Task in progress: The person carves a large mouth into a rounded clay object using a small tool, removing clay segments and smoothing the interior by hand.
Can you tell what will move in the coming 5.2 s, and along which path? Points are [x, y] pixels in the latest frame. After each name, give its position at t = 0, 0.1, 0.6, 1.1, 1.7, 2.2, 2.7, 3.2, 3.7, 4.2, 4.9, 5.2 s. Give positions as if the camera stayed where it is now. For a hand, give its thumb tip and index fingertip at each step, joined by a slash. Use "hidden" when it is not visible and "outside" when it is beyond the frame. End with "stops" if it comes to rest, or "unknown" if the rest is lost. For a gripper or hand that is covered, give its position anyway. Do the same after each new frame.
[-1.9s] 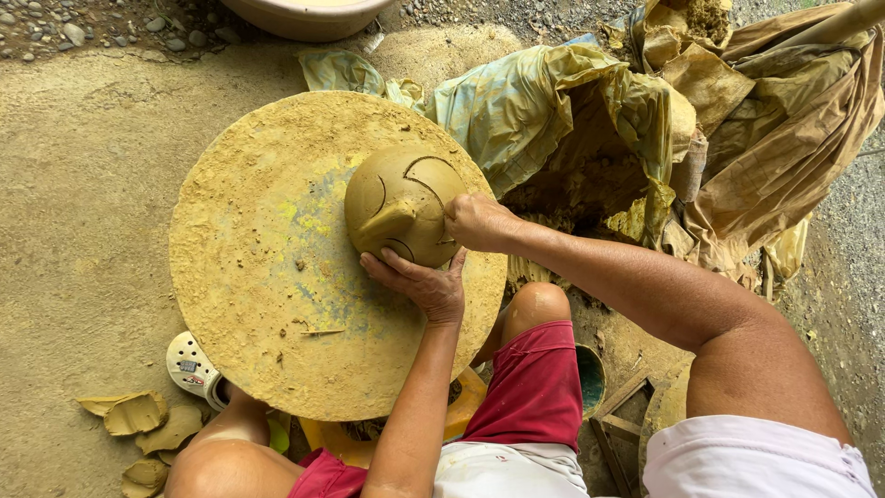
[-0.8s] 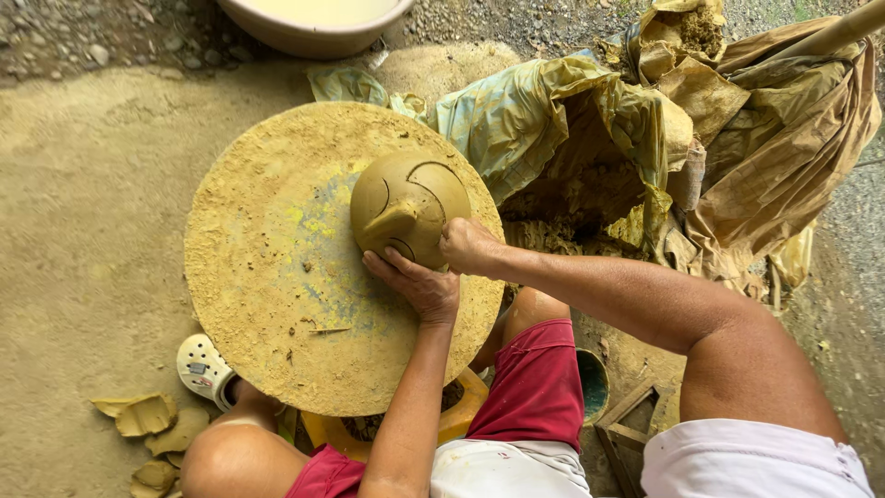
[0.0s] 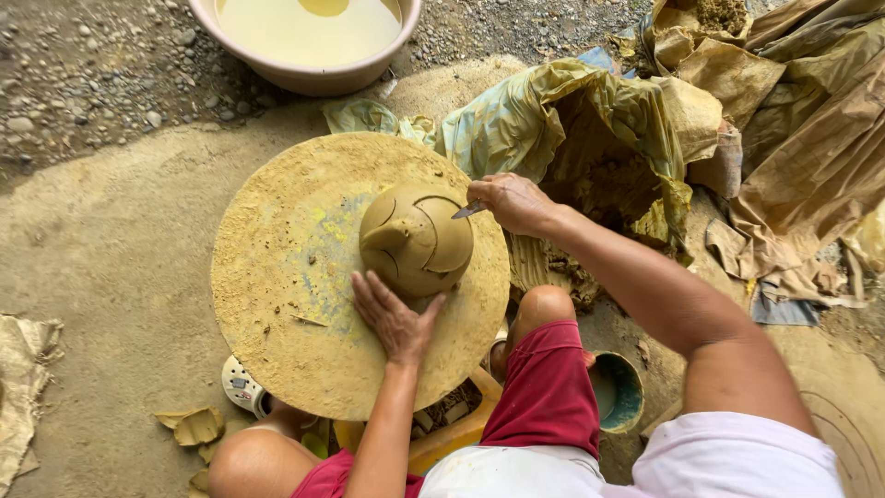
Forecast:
round clay pot with a face: [415, 241] [415, 241] [415, 251] [419, 260] [380, 285] stops
round pottery turntable: [359, 275] [359, 275] [355, 268] [361, 266] [317, 278] [317, 278] [363, 272] [368, 287] [356, 267] [344, 263] [333, 261] [333, 261]
small carving knife: [469, 210] [462, 202] [463, 214] [488, 278] [518, 319] [465, 298] [462, 300] [466, 301] [463, 291] [451, 270] [431, 270] [419, 260]
curved mouth-shaped clay piece: [447, 238] [447, 238] [447, 238] [452, 286] [81, 438] [174, 469] stops
left hand: [447, 295]/[370, 270] [444, 302]/[371, 277] [449, 310]/[367, 278] [461, 307]/[426, 264] [66, 467]/outside outside [320, 359]/[270, 331] [326, 361]/[285, 336] [328, 396]/[263, 353] [334, 385]/[273, 359] [319, 375]/[272, 331] [320, 372]/[273, 331]
right hand: [473, 201]/[468, 203] [469, 190]/[468, 196] [479, 200]/[466, 209] [506, 274]/[498, 272] [538, 314]/[534, 319] [470, 294]/[467, 291] [472, 308]/[467, 315] [475, 302]/[469, 308] [469, 306]/[468, 282] [451, 290]/[454, 267] [461, 273]/[445, 267] [439, 270]/[423, 257]

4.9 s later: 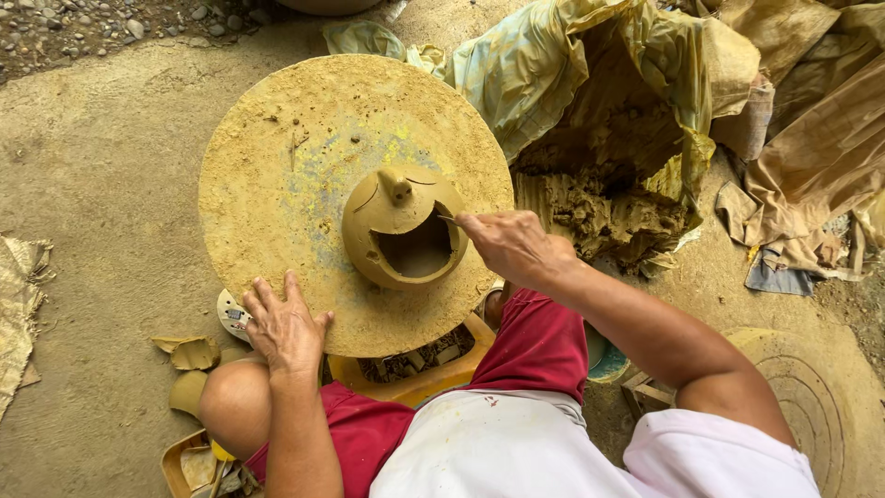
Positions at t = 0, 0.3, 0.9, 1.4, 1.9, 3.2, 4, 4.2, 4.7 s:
small carving knife: [451, 219] [439, 207] [444, 208] [453, 227] [457, 233] [447, 243] [479, 228] [477, 234] [469, 244]
left hand: [332, 316]/[287, 269] [333, 314]/[288, 269] [336, 317]/[291, 269] [335, 319]/[293, 269] [334, 312]/[298, 276] [339, 298]/[336, 308] [370, 319]/[365, 328] [360, 308]/[350, 317] [358, 308]/[344, 315]
right hand: [482, 224]/[465, 217] [459, 220]/[444, 205] [452, 220]/[458, 214] [459, 230]/[466, 230] [468, 228]/[471, 234] [462, 241]/[451, 234] [495, 224]/[484, 220] [493, 228]/[485, 230] [480, 240]/[471, 239]

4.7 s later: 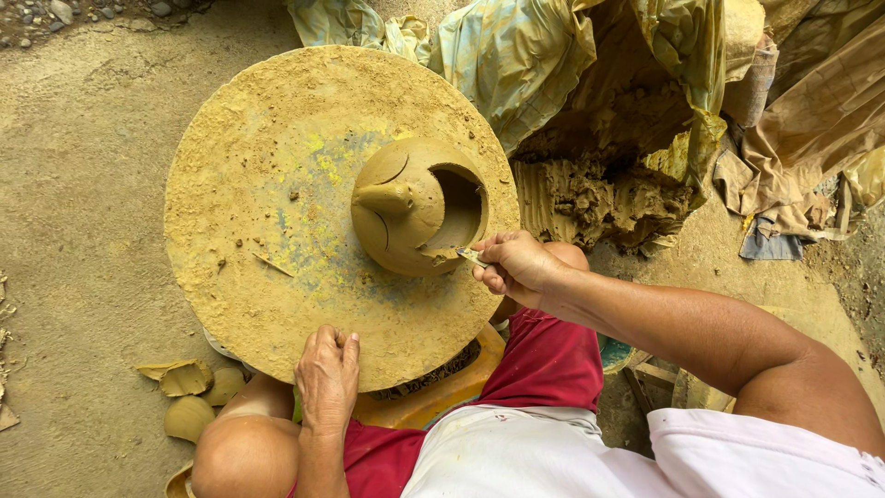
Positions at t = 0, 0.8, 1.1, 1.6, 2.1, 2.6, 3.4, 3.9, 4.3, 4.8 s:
small carving knife: [472, 256] [451, 256] [442, 254] [430, 250] [452, 240] [448, 378] [475, 437] [504, 289] [457, 270] [452, 300]
small clay scrap: [441, 255] [434, 248] [431, 246] [423, 246] [437, 246] [426, 367] hidden hidden hidden hidden
left hand: [354, 335]/[339, 343] [364, 339]/[349, 351] [365, 340]/[350, 351] [369, 340]/[355, 352] [358, 338]/[348, 344] [449, 374]/[422, 355] [451, 430]/[442, 434] [357, 369]/[364, 374] [353, 358]/[352, 365] [334, 348]/[334, 366]
right hand: [483, 251]/[474, 250] [457, 253]/[461, 255] [448, 252]/[451, 253] [435, 245]/[437, 246] [464, 236]/[457, 240] [453, 380]/[462, 388] [486, 433]/[488, 429] [524, 291]/[522, 290] [472, 259]/[474, 265] [474, 299]/[471, 298]

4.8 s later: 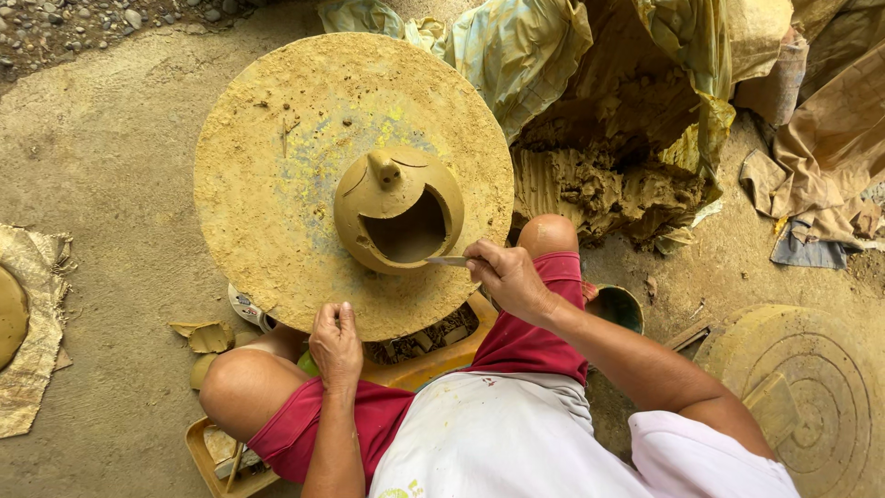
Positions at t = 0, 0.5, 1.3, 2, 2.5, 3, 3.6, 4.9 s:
small carving knife: [449, 260] [446, 259] [464, 234] [449, 226] [448, 228] [442, 224] [436, 261] [476, 214]
right hand: [470, 260]/[467, 259] [459, 255]/[461, 254] [487, 238]/[480, 237] [462, 230]/[464, 231] [456, 236]/[462, 234] [465, 230]/[465, 224] [453, 270]/[446, 254] [497, 219]/[489, 196]

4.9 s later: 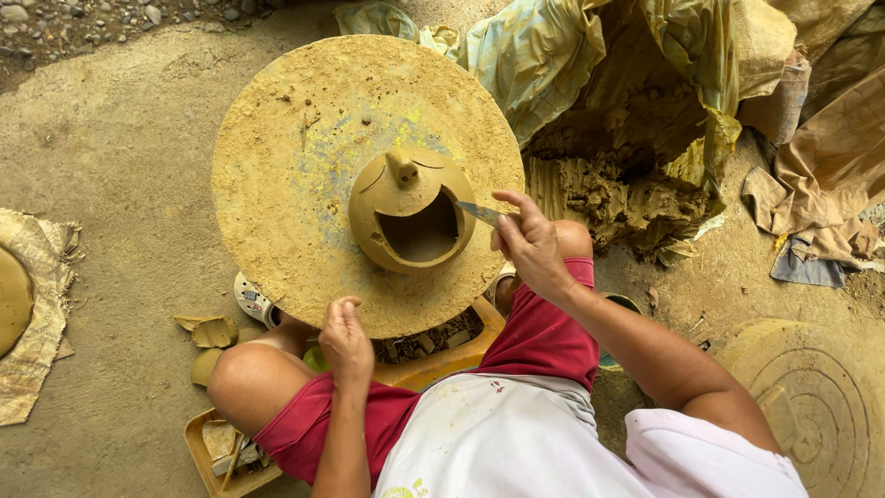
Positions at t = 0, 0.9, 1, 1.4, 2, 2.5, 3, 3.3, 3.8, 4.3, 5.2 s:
small carving knife: [483, 213] [565, 223] [566, 223] [571, 220] [571, 224] [564, 237] [465, 290] [439, 284] [440, 273] [404, 296] [425, 289]
small clay scrap: hidden hidden hidden hidden hidden hidden hidden hidden hidden [368, 290] [406, 227]
left hand: [352, 301]/[360, 303] [456, 252]/[445, 239] [457, 253]/[445, 240] [455, 252]/[441, 246] [454, 252]/[445, 231] [461, 253]/[433, 236] [356, 312]/[350, 319] [366, 320]/[357, 324] [380, 324]/[377, 324] [374, 295]/[372, 273] [416, 240]/[419, 224]
right hand: [504, 219]/[496, 196] [550, 240]/[543, 225] [550, 240]/[543, 226] [554, 239]/[548, 224] [552, 241]/[546, 226] [550, 245]/[545, 231] [473, 284]/[464, 279] [456, 272]/[446, 258] [462, 264]/[454, 264] [411, 285]/[408, 284] [420, 289]/[416, 284]

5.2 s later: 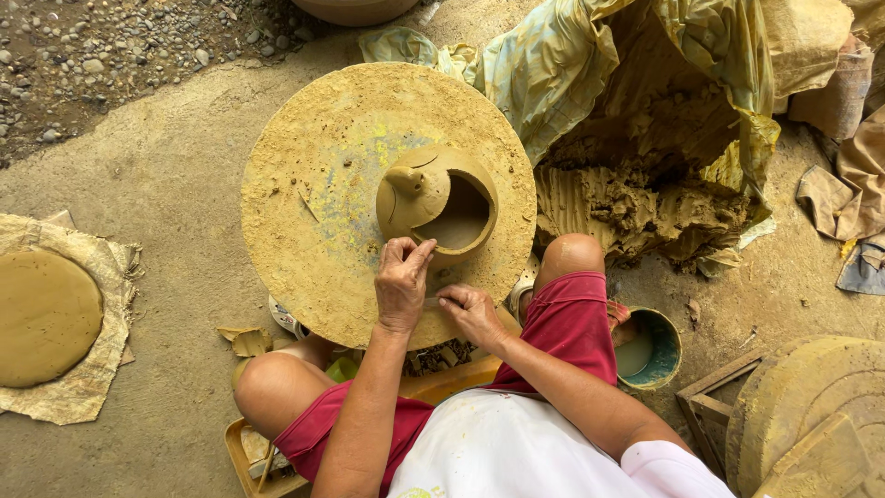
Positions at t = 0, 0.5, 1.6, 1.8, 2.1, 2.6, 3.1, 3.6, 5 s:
small carving knife: [433, 302] [387, 301] stops
left hand: [429, 255]/[432, 240] [420, 257]/[417, 252] [345, 252]/[314, 240] stops
right hand: [439, 302]/[436, 298] [447, 275]/[442, 270] [418, 251]/[422, 240] [416, 250]/[420, 239] [413, 248]/[421, 245] [419, 249]/[422, 244] [422, 253]/[425, 244] [423, 255]/[428, 246] [409, 246]/[427, 243]

